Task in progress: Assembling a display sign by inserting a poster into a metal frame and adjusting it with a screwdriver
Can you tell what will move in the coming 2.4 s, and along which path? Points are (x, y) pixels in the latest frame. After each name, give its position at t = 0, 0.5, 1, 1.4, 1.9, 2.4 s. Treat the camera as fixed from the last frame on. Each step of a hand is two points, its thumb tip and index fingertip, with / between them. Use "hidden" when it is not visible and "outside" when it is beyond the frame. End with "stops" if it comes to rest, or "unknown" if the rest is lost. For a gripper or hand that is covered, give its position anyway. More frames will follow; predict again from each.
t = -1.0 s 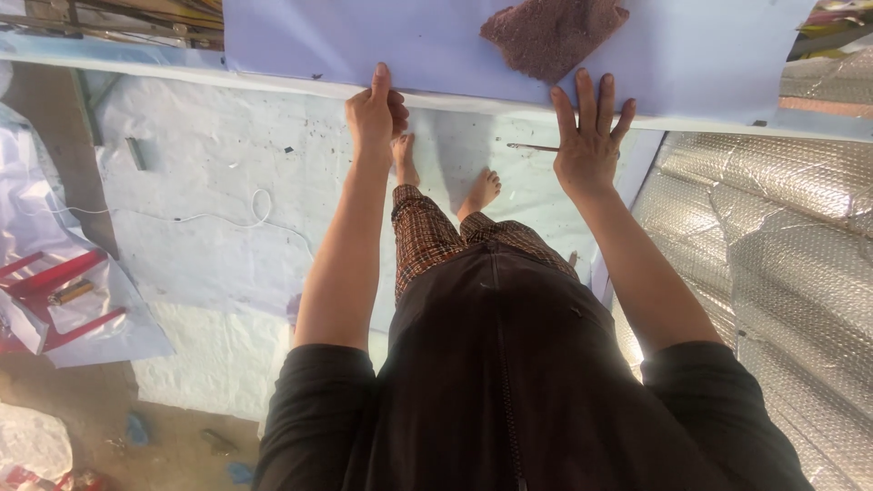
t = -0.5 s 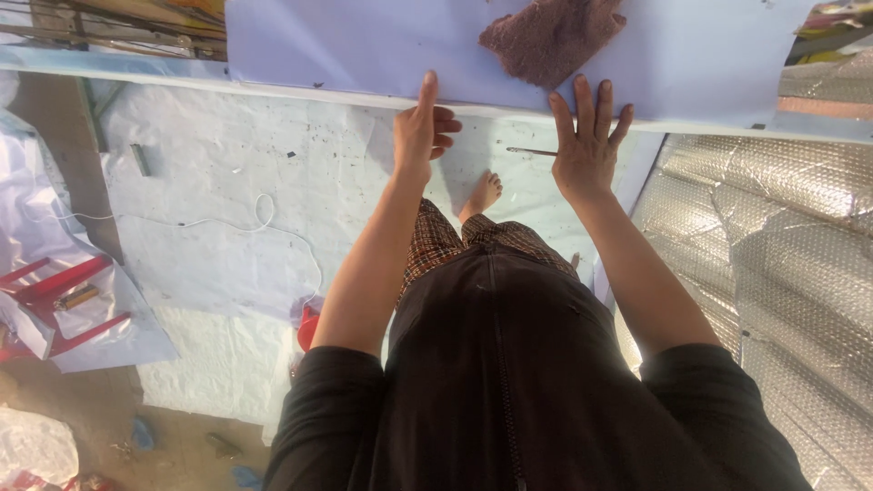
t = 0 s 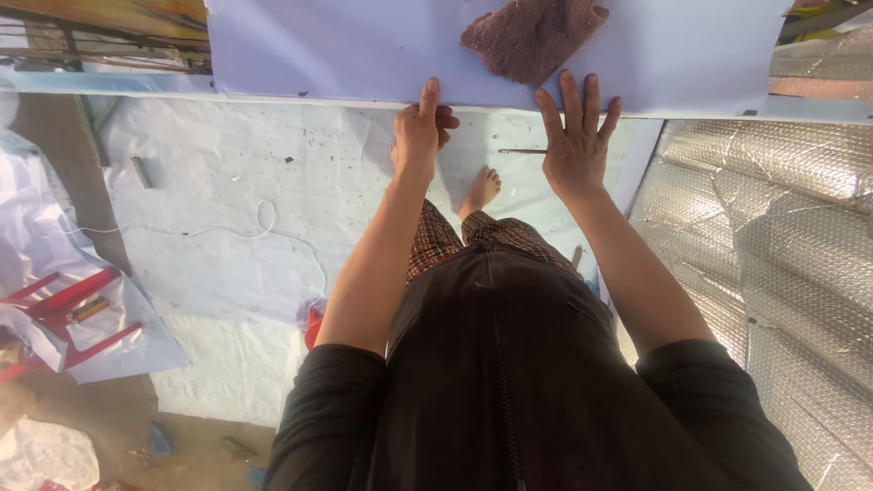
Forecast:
blue-handled screwdriver: (543, 151) (541, 154) (621, 117) (624, 117) (621, 120) (448, 158)
left hand: (432, 79)/(452, 117) (480, 83)/(493, 115) (480, 84)/(491, 112) (479, 84)/(492, 111) (398, 157)/(395, 152) (246, 102)/(278, 120)
right hand: (570, 137)/(541, 91) (571, 144)/(540, 93) (609, 96)/(578, 120) (601, 93)/(577, 115) (599, 98)/(575, 118) (423, 152)/(418, 159)

